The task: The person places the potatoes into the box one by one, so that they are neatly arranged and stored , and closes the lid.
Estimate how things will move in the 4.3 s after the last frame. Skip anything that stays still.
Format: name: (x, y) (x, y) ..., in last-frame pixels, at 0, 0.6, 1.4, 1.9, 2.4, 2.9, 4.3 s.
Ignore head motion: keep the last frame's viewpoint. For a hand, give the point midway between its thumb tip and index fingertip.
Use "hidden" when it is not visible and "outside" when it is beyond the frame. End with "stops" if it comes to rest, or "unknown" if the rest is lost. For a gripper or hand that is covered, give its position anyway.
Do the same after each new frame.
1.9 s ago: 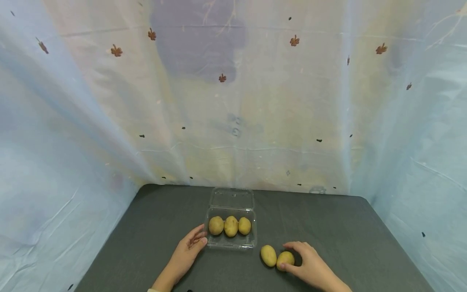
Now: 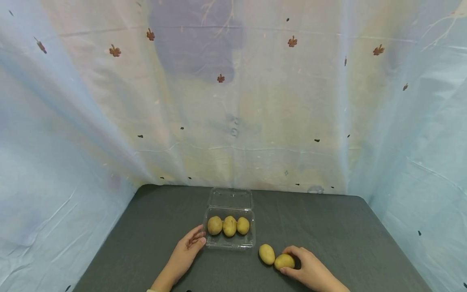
yellow potato: (285, 262) (283, 248) (261, 234) (246, 231) (235, 231) (228, 232) (223, 234)
right hand: (277, 265) (277, 250) (255, 236) (240, 233) (229, 233) (222, 233) (217, 234)

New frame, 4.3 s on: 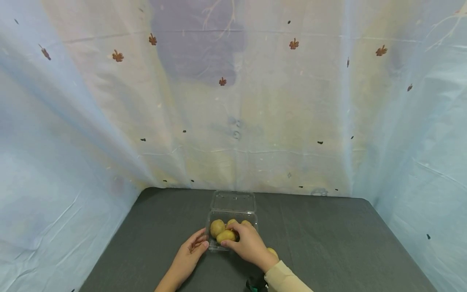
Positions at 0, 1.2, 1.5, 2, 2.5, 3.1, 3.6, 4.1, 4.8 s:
right hand: (220, 237) (248, 232) (261, 232) (267, 244) (267, 252) (265, 258) (264, 259) (265, 259) (269, 249)

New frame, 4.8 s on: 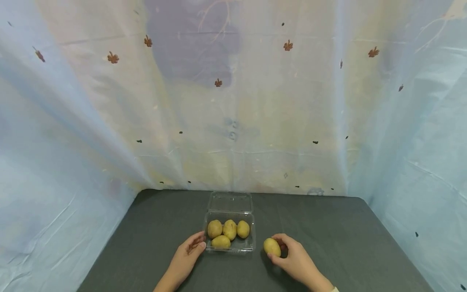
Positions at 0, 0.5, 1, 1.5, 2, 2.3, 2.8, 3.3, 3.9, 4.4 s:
yellow potato: (272, 247) (269, 237) (261, 233) (255, 234) (253, 235) (251, 232) (244, 235) (242, 238) (240, 243) (241, 242)
right hand: (266, 249) (263, 238) (255, 233) (249, 234) (246, 235) (245, 232) (238, 236) (236, 238) (236, 241) (248, 221)

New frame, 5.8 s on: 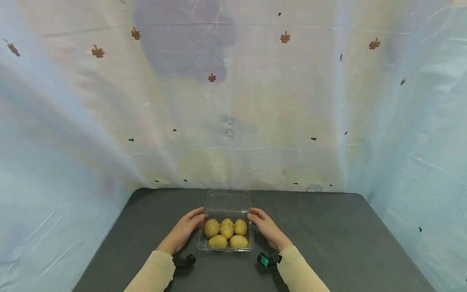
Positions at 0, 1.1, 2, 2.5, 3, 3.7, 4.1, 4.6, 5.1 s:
left hand: (200, 213) (200, 212) (200, 211) (200, 213) (200, 214) (197, 214) (193, 213) (194, 223) (196, 235)
right hand: (246, 213) (247, 212) (246, 214) (246, 214) (251, 208) (249, 213) (250, 221) (248, 228) (247, 238)

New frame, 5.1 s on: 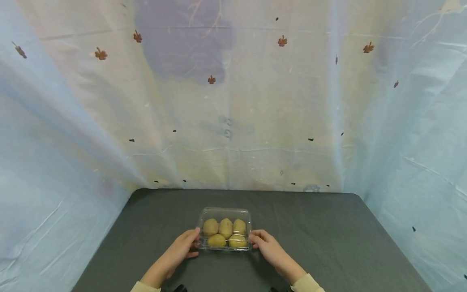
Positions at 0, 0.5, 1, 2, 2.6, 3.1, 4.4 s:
right hand: (246, 236) (244, 246) stops

